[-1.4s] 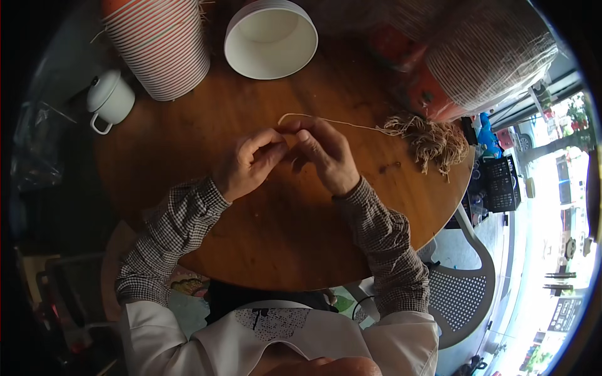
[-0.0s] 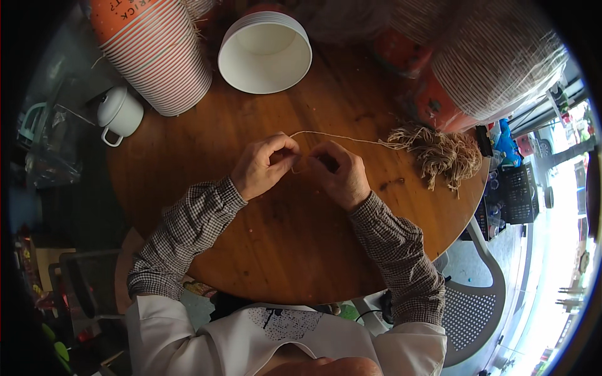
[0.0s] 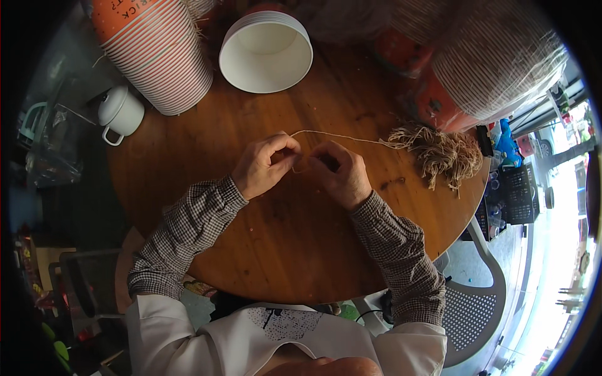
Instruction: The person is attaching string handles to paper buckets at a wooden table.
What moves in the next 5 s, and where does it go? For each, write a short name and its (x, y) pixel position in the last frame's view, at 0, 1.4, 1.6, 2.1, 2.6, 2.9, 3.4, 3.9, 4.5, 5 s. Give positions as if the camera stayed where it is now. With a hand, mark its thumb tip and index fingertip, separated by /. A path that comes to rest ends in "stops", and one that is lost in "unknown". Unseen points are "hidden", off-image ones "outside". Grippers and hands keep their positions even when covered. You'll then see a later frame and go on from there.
orange printed paper bucket: (266, 56) (235, 95) (235, 90) (235, 83) (235, 83) (272, 94) (243, 103) (245, 106) (275, 104) (283, 105)
short stack of orange paper buckets: (266, 36) (292, 90) (283, 81) (257, 61) (258, 60) (275, 47) stops
length of tan twine: (327, 134) (323, 149) (324, 149) (338, 139) (335, 139) (360, 140) (359, 149) (287, 159) (330, 150) (305, 162)
left hand: (296, 155)/(295, 150) (263, 142)/(258, 130) (262, 136)/(258, 128) (277, 122)/(272, 109) (278, 117)/(275, 114) (289, 156)/(288, 156) (291, 158)/(280, 137) (268, 155)/(262, 139) (260, 152)/(267, 134) (258, 149)/(270, 138)
right hand: (312, 162)/(315, 159) (344, 130)/(343, 128) (327, 119)/(327, 117) (293, 122)/(290, 123) (290, 119)/(287, 120) (320, 96)/(319, 100) (312, 125)/(311, 127) (306, 138)/(304, 136) (282, 164)/(282, 160) (254, 192)/(252, 188)

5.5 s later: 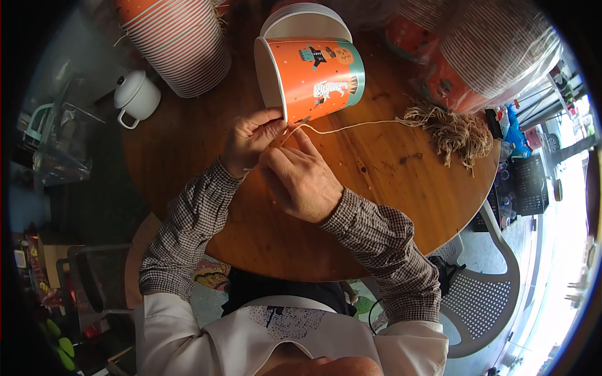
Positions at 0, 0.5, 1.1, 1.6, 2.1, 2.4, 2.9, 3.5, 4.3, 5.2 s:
orange printed paper bucket: (310, 79) (304, 78) (317, 82) (314, 82) (317, 83) (331, 84) (332, 80) (328, 77) (326, 78) (314, 78)
length of tan twine: (331, 132) (330, 131) (330, 134) (327, 135) (329, 135) (305, 122) (310, 146) (310, 146) (311, 146) (329, 142)
left hand: (283, 122)/(293, 115) (273, 107)/(277, 99) (283, 116)/(289, 108) (283, 123)/(291, 113) (281, 119)/(288, 107) (282, 119)/(284, 108) (271, 110)/(275, 108) (299, 122)/(300, 109) (305, 128)/(307, 116) (275, 113)/(271, 113)
right hand: (272, 173)/(269, 167) (272, 171)/(270, 165) (271, 169)/(270, 162) (272, 168)/(273, 163) (284, 165)/(281, 157) (314, 125)/(311, 127) (323, 123)/(324, 121) (318, 127)/(321, 125) (319, 125)/(322, 124) (332, 111)/(335, 110)

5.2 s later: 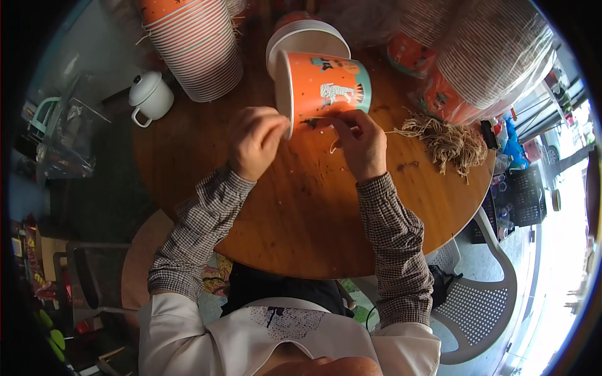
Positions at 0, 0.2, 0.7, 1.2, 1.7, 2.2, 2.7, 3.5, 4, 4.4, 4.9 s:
orange printed paper bucket: (322, 89) (286, 94) (283, 99) (288, 102) (287, 102) (283, 104) (276, 100) (278, 98) (281, 103) (292, 103) (313, 98)
length of tan twine: (333, 149) (329, 153) (337, 112) (340, 113) (342, 123) (344, 124) (342, 110) (359, 120) (370, 113) (345, 146) (346, 145)
left hand: (285, 120)/(282, 120) (322, 146)/(321, 142) (330, 110)/(329, 95) (332, 117)/(333, 111) (339, 126)/(343, 117) (339, 125)/(346, 123) (334, 115)/(338, 117) (337, 121)/(339, 114) (340, 119)/(340, 113) (336, 121)/(336, 112) (344, 132)/(344, 123)
right hand: (337, 120)/(339, 120) (331, 122)/(332, 122) (349, 120)/(350, 115) (346, 126)/(347, 122) (351, 127)/(349, 120) (355, 127)/(354, 118) (344, 136)/(336, 122) (363, 123)/(362, 120) (378, 119)/(381, 117) (360, 125)/(362, 124) (375, 118)/(376, 117)

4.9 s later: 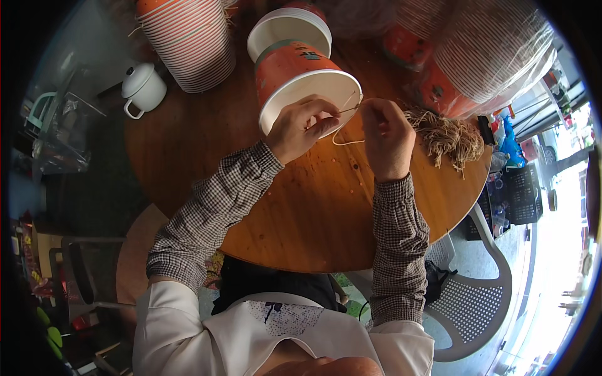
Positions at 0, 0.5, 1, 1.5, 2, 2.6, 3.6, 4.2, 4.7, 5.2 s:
length of tan twine: (337, 134) (366, 124) (348, 131) (344, 133) (346, 137) (347, 137) (344, 137) stops
left hand: (335, 122)/(335, 113) (359, 110)/(361, 107) (353, 112)/(353, 108) (348, 114)/(349, 108) (351, 111)/(351, 113) (349, 111)/(354, 115) (347, 113)/(350, 112) (340, 106)/(350, 108) (341, 105)/(349, 106) (334, 97)/(340, 101)
right hand: (366, 108)/(368, 106) (397, 103)/(397, 97) (380, 108)/(385, 104) (380, 111)/(383, 106) (363, 118)/(364, 113) (366, 113)/(366, 104) (361, 115)/(361, 110) (355, 116)/(360, 110) (366, 116)/(364, 113) (371, 118)/(367, 119)

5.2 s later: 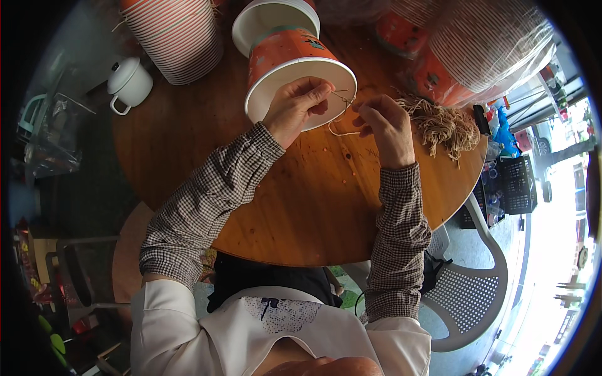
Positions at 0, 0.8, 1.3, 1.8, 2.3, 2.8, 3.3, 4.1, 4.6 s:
orange printed paper bucket: (298, 75) (291, 76) (304, 76) (298, 77) (276, 71) (279, 113) (284, 133) (282, 104) (282, 104)
length of tan twine: (336, 122) (343, 112) (345, 128) (351, 133) (380, 95) (389, 48) (342, 19) (327, 34) (271, 43)
left hand: (326, 84)/(332, 88) (332, 99)/(330, 99) (350, 114)/(357, 104) (352, 123)/(355, 112) (348, 85)/(349, 83) (308, 38)/(305, 32) (273, 68)/(271, 63) (325, 78)/(331, 75) (271, 74)/(273, 65)
right hand: (365, 106)/(361, 107) (376, 100)/(369, 105) (357, 109)/(357, 107) (362, 111)/(361, 101) (425, 112)/(426, 105) (507, 99)/(508, 86) outside outside (293, 42)/(292, 44)

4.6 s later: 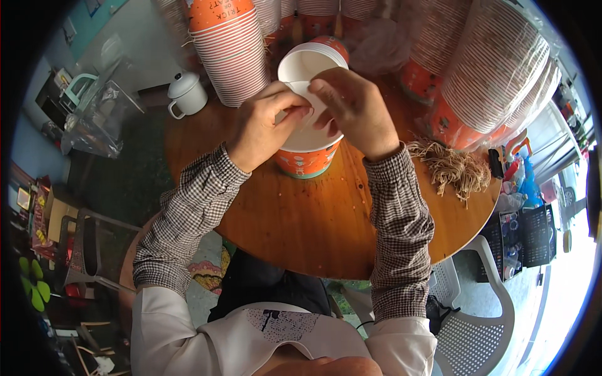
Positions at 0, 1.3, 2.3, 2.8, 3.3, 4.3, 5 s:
orange printed paper bucket: (306, 133) (306, 133) (306, 133) (303, 109) (315, 114) (319, 113) (325, 114)
length of tan twine: (306, 85) (343, 99) (344, 101) (340, 101) (336, 105) (341, 103) (347, 105)
left hand: (304, 108)/(305, 101) (325, 135)/(315, 138) (305, 144)/(304, 135) (297, 123)/(300, 110) (285, 112)/(296, 98) (317, 129)/(329, 121) (324, 130)/(335, 121)
right hand: (320, 86)/(321, 87) (342, 134)/(337, 137) (326, 150)/(327, 149) (333, 140)/(331, 143) (335, 139)/(331, 141) (298, 176)/(299, 173) (301, 174)/(302, 169)

